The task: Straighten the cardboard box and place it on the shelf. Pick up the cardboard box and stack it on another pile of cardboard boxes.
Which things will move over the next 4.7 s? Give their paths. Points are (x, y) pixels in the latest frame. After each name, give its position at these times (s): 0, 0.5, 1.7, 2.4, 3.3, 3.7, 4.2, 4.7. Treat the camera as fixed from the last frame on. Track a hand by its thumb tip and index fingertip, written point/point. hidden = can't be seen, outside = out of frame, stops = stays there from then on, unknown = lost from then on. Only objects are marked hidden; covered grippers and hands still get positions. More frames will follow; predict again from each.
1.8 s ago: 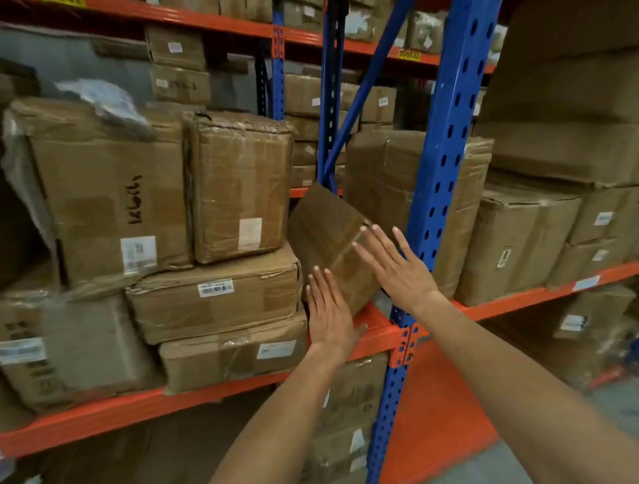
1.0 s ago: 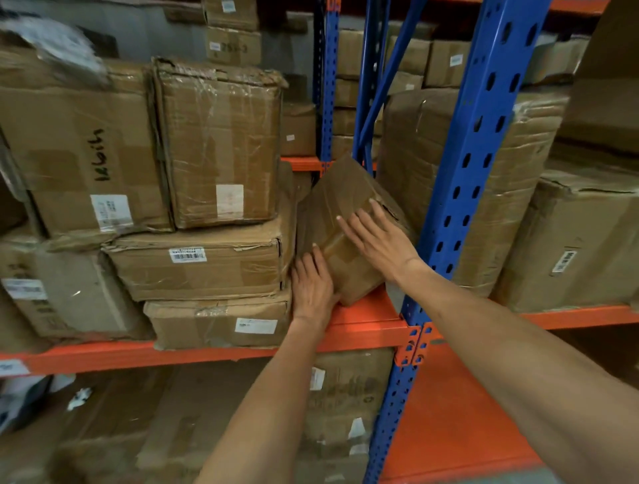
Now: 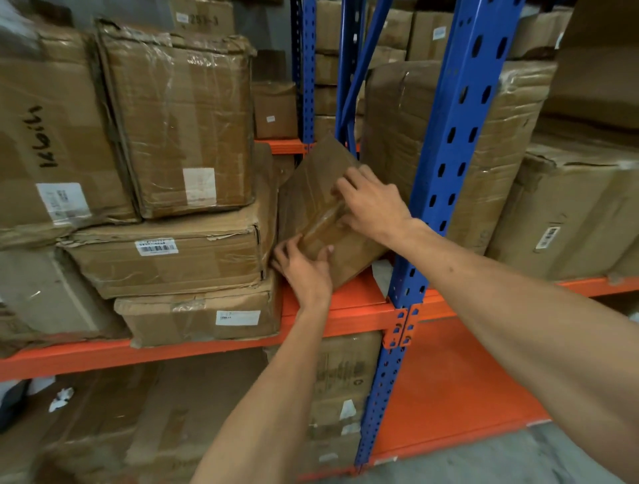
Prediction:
plain taped cardboard box: (327, 212) (335, 212) (338, 227) (343, 240) (336, 269) stops
glossy taped cardboard box with blank white label: (182, 122) (182, 122) (182, 122) (182, 122) (182, 122) (186, 119) (249, 105) (347, 179)
left hand: (330, 249)/(300, 238) (290, 235)/(301, 260) (303, 236)/(277, 251) (332, 258)/(307, 229) (259, 161)/(116, 134) (261, 170)/(134, 131) (284, 199)/(271, 96) (310, 250)/(350, 166)
right hand: (344, 216)/(341, 185) (336, 187)/(369, 176) (347, 240)/(360, 219) (349, 273)/(341, 224) (201, 93)/(93, 59) (229, 83)/(110, 67) (322, 158)/(290, 43) (372, 250)/(389, 155)

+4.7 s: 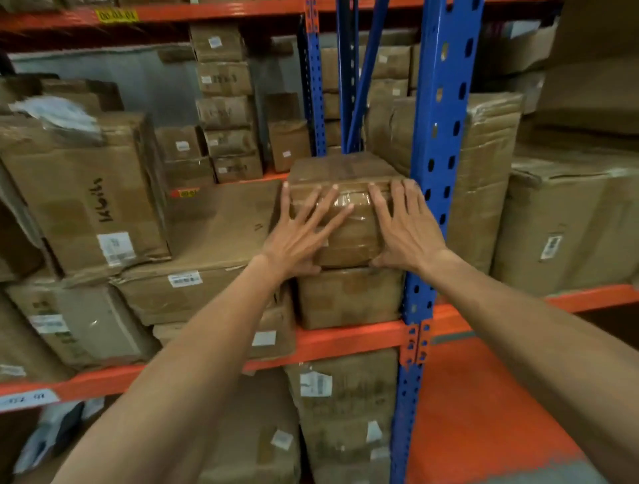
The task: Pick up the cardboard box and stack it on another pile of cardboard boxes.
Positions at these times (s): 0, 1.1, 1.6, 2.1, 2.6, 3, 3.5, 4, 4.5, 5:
glossy taped cardboard box with blank white label: (344, 210) (327, 230) stops
cardboard box marked 'lebih': (90, 195) (93, 192) (89, 174) (178, 188) (216, 127) (341, 139) (342, 142) (305, 140) stops
creased tape-wrapped cardboard box: (15, 234) (15, 234) (15, 234) (15, 234) (15, 234) (15, 234) (15, 234) (15, 234) (17, 197) (101, 194)
left hand: (317, 275)/(344, 199) (169, 214)/(22, 236) (142, 231)/(17, 190) (177, 242)/(141, 150) (207, 179)/(175, 75) (331, 175)/(337, 90) (315, 192)/(331, 105) (91, 216)/outside (7, 244)/outside (6, 262)/outside
right hand: (373, 271)/(379, 186) (128, 163)/(3, 162) (125, 173)/outside (222, 245)/(166, 143) (257, 189)/(208, 72) (378, 192)/(359, 75) (365, 198)/(360, 74) (184, 201)/(128, 89) outside (12, 208)/outside

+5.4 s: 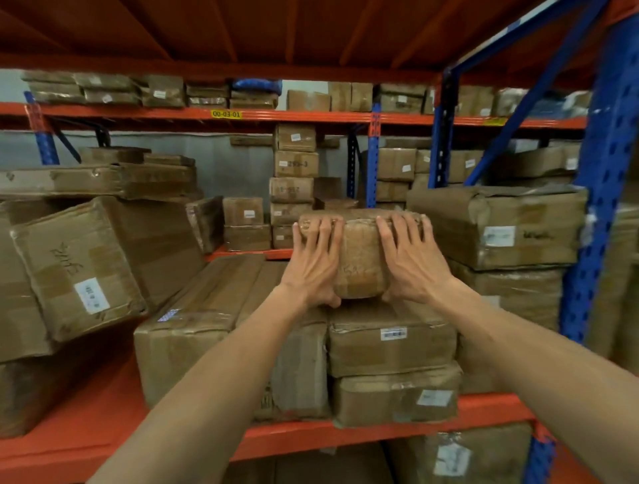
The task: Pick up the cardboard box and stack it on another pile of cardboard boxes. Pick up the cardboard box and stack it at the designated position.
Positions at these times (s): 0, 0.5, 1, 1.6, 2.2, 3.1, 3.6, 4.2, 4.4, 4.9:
creased tape-wrapped cardboard box: (357, 254) (392, 264) stops
flat cardboard box: (100, 181) (100, 181) (100, 181) (100, 181) (89, 184) (341, 182) (407, 214) (281, 215) stops
barcode-labelled cardboard box marked '5472': (105, 264) (105, 264) (105, 264) (105, 264) (105, 264) (105, 264) (105, 264) (105, 264) (105, 264) (89, 270)
left hand: (340, 301)/(334, 217) (388, 314)/(386, 242) (358, 278)/(347, 219) (149, 184)/(76, 144) (129, 175)/(110, 171) (319, 179)/(320, 169) (381, 223)/(360, 203) (254, 224)/(242, 214) (132, 238)/(119, 235) (69, 287)/(85, 312)
right hand: (381, 301)/(383, 217) (427, 317)/(432, 242) (394, 274)/(411, 223) (187, 196)/(211, 180) (161, 162)/(197, 170) (368, 161)/(401, 168) (441, 202)/(482, 212) (319, 185)/(338, 166) (191, 201)/(206, 179) (39, 231)/(57, 201)

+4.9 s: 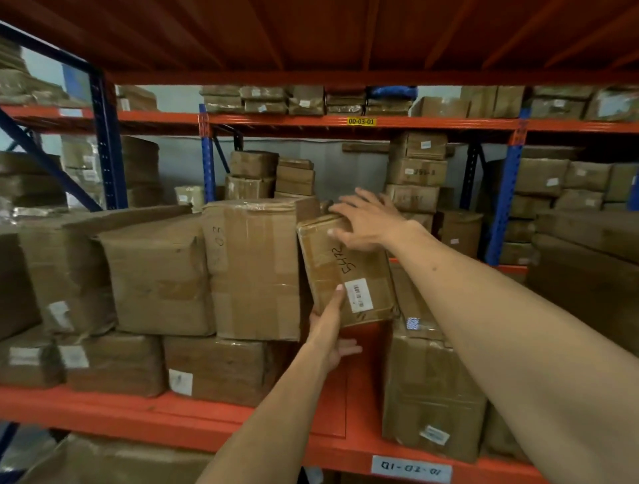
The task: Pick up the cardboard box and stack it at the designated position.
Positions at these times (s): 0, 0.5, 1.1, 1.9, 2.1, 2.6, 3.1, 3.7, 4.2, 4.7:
barcode-labelled cardboard box marked '5472': (347, 269) (383, 254) (465, 276) (504, 282) (497, 282) stops
wide cardboard box marked '3503': (258, 269) (258, 269) (258, 269) (258, 269) (258, 269) (328, 303) (311, 297) (326, 271) (285, 194) (213, 177)
left hand: (346, 284)/(329, 307) (377, 281)/(345, 270) (455, 283)/(441, 242) (494, 283)/(488, 245) (466, 281)/(458, 232) (266, 280)/(253, 299) (269, 295)/(263, 306) (270, 238)/(259, 244) (214, 141)/(195, 150) (155, 100)/(132, 104)
right hand: (329, 230)/(331, 203) (385, 223)/(406, 205) (526, 288)/(533, 304) (595, 254)/(601, 276) (535, 229)/(552, 216) (336, 250)/(366, 239) (332, 237)/(365, 257) (393, 217)/(392, 246) unknown

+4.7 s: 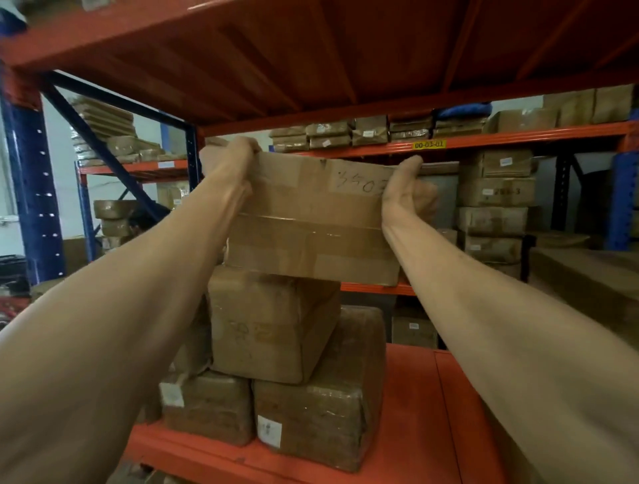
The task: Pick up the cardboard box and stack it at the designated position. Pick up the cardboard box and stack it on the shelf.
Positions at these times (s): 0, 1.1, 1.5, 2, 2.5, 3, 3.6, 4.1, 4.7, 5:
barcode-labelled cardboard box marked '5472': (594, 289) (594, 289) outside (615, 296) (417, 369) (441, 416) (445, 413) (438, 414) stops
wide cardboard box marked '3503': (315, 218) (280, 230) (280, 230) (280, 230) (280, 230) (280, 230) (280, 230) (280, 230) (268, 236) (275, 232)
left hand: (259, 146)/(238, 152) outside/(584, 245) outside/(607, 295) (510, 255)/(496, 262) (390, 326)/(381, 323) (405, 400)/(399, 388) (423, 399)/(396, 391) (343, 257)/(331, 280) (208, 177)/(205, 212) (167, 182)/(208, 220)
right hand: (423, 158)/(397, 187) outside outside outside (498, 356)/(479, 362) (476, 407)/(490, 402) (454, 401)/(458, 383) (392, 230)/(400, 243) (334, 180)/(323, 195) (360, 197)/(332, 223)

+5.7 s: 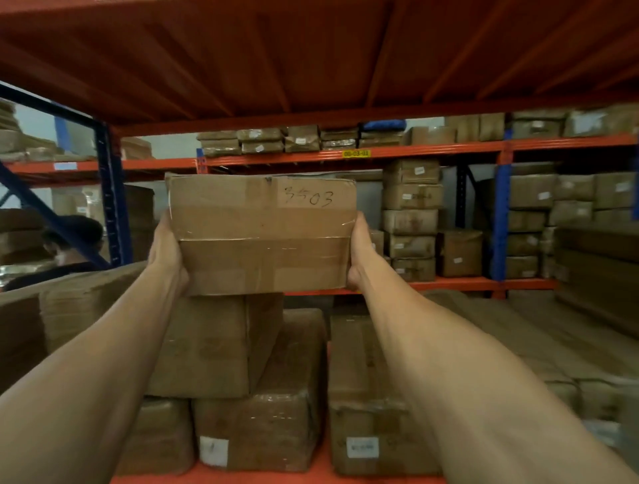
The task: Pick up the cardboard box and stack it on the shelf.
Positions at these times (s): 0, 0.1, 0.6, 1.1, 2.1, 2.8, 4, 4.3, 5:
wide cardboard box marked '3503': (265, 234) (296, 231) (545, 268) (617, 309) (551, 305) stops
cardboard box marked '1028': (215, 344) (215, 344) (215, 344) (215, 344) (215, 344) (220, 325) (332, 305) (383, 326) (384, 328)
left hand: (176, 199)/(199, 215) (211, 193)/(230, 212) (454, 242)/(446, 264) (516, 298)/(519, 312) (558, 298)/(511, 288) (187, 314)/(129, 327) (280, 269)/(292, 277) (336, 277)/(341, 285) (337, 287)/(345, 293)
right hand: (352, 207)/(321, 223) (388, 204)/(353, 221) outside/(610, 251) outside outside (253, 302)/(260, 264) (370, 295)/(377, 297) (430, 324)/(439, 316) (402, 286)/(441, 279)

